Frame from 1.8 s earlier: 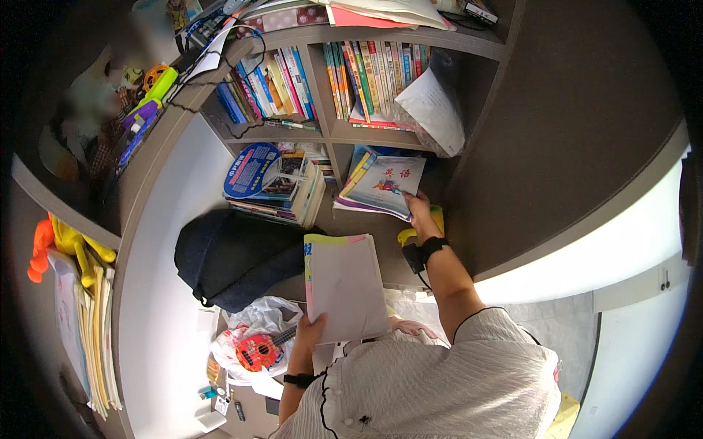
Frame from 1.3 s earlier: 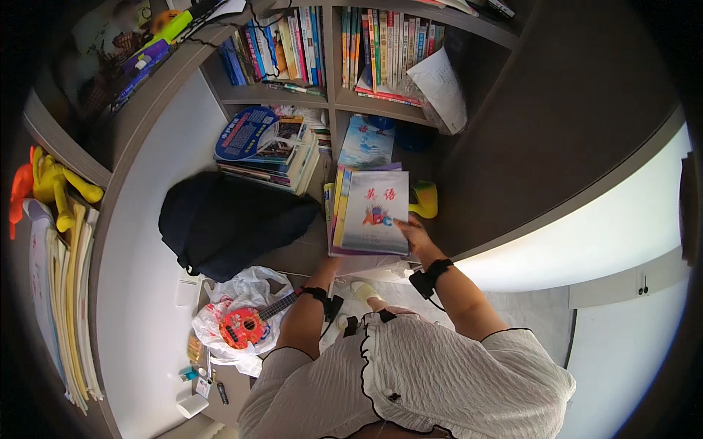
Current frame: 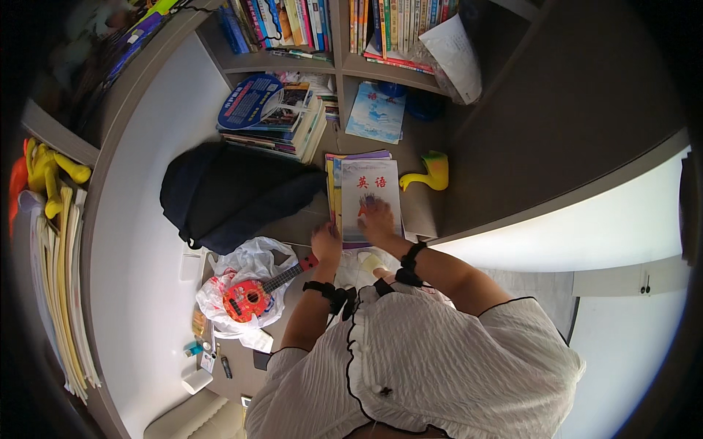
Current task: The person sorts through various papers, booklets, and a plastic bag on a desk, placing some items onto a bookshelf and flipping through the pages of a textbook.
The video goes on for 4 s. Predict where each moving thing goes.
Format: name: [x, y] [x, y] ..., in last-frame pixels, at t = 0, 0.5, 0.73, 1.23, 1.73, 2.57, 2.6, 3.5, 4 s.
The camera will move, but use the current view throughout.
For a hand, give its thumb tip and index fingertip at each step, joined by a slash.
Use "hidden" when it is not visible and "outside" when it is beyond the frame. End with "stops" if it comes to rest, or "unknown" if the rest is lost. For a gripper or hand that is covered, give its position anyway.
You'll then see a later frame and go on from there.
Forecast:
yellow and purple physics workbook: [331, 192] [338, 190] [349, 190] [348, 193] [395, 178] [282, 243] [287, 242] [427, 153] [410, 168]
left hand: [336, 229]/[333, 226] [346, 221]/[346, 218] [363, 216]/[360, 211] [367, 208]/[358, 211] [415, 227]/[399, 203] [280, 291]/[273, 274] [281, 292]/[273, 274] [377, 211]/[382, 179] [421, 245]/[418, 215]
right hand: [361, 222]/[374, 201] [346, 218]/[360, 202] [361, 209]/[363, 211] [367, 227]/[365, 213] [407, 221]/[405, 206] [362, 236]/[358, 216] [359, 236]/[356, 218] [483, 213]/[490, 164] [430, 244]/[464, 173]

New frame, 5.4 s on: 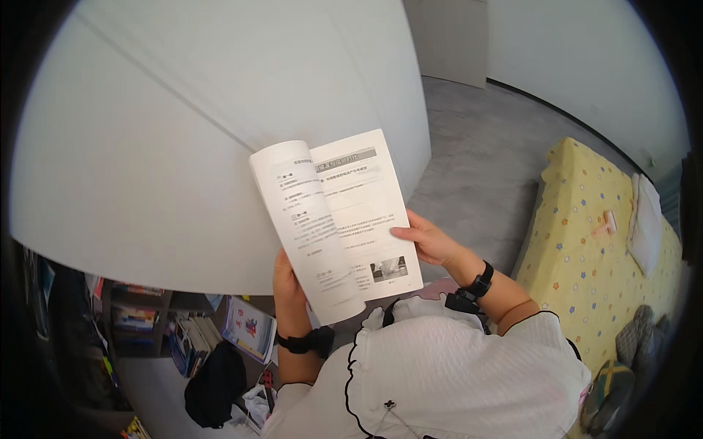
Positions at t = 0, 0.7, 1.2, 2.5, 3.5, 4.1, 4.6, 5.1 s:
yellow and purple physics workbook: [335, 225] [347, 217] [383, 215] [377, 211] [379, 205] [364, 200] [406, 200] [400, 204]
left hand: [288, 247]/[303, 233] [268, 213]/[282, 207] [327, 213]/[338, 206] [321, 220]/[340, 209] [315, 220]/[325, 211] [275, 223]/[284, 209] [346, 236]/[333, 210] [355, 239]/[357, 230]
right hand: [395, 229]/[380, 211] [415, 230]/[406, 213] [418, 234]/[413, 216] [434, 231]/[427, 211] [436, 226]/[429, 208] [442, 220]/[435, 202] [442, 227]/[435, 209] [449, 214]/[435, 204]

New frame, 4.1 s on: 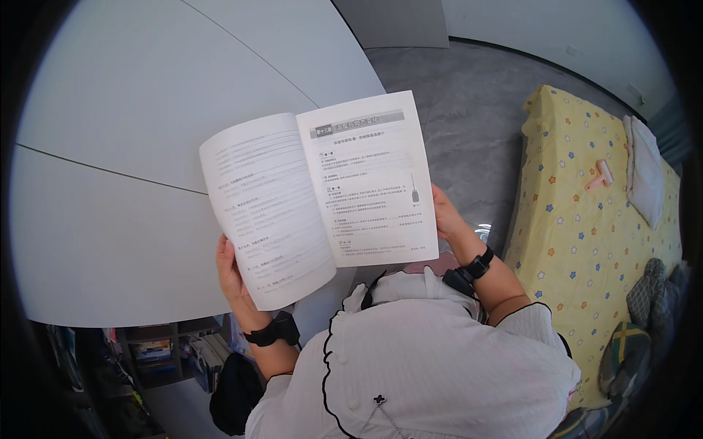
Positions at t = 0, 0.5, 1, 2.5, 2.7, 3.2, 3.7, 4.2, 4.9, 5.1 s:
white English ABC booklet: [251, 333] [251, 333] [251, 333] [251, 333] [251, 333] [251, 333] [251, 333] [251, 333] [252, 316] [255, 315]
yellow and purple physics workbook: [319, 195] [369, 184] [362, 191] [346, 186] [338, 186] [337, 193] [293, 234] [314, 348] [316, 393] [306, 387]
left hand: [231, 240]/[239, 223] [308, 237]/[291, 212] [321, 238]/[322, 227] [315, 244]/[320, 235] [309, 245]/[320, 242] [343, 242]/[336, 236] [340, 342]/[341, 327] [339, 364]/[336, 351] [343, 400]/[342, 401] [331, 399]/[331, 399]
right hand: [413, 199]/[403, 180] [414, 207]/[404, 188] [419, 191]/[401, 183] [402, 193]/[389, 180] [396, 187]/[383, 175] [387, 177]/[371, 173] [348, 213]/[321, 212] [313, 314]/[305, 323] [278, 325]/[273, 323] [273, 330]/[267, 326]

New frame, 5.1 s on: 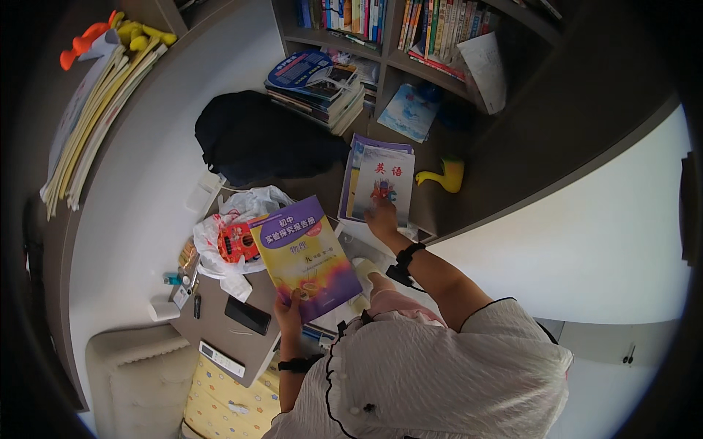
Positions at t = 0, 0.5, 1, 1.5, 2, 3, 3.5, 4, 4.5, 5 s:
white English ABC booklet: [383, 187] [402, 169] hidden hidden hidden hidden hidden hidden hidden hidden
yellow and purple physics workbook: [306, 259] [362, 209] [389, 195] [388, 198] [391, 197] [388, 195] [396, 184] hidden hidden hidden
purple chemistry workbook: [349, 176] [349, 176] [349, 176] [349, 176] [355, 163] [356, 144] [351, 166] [381, 193] [376, 189] [393, 182]
left hand: [295, 290]/[294, 287] [339, 234]/[336, 224] [355, 202]/[351, 198] [347, 198]/[345, 196] [358, 188]/[358, 191] [348, 183]/[344, 185] [321, 185]/[323, 189] [347, 199]/[336, 195] [360, 190]/[346, 189] [374, 190]/[363, 180]
right hand: [368, 211]/[371, 201] [401, 196]/[395, 200] [411, 205]/[416, 198] [411, 206]/[416, 202] [410, 205]/[416, 202] [411, 204]/[417, 200] [402, 192]/[405, 190] [410, 207]/[413, 209] [395, 201]/[410, 189] [407, 187]/[413, 186]

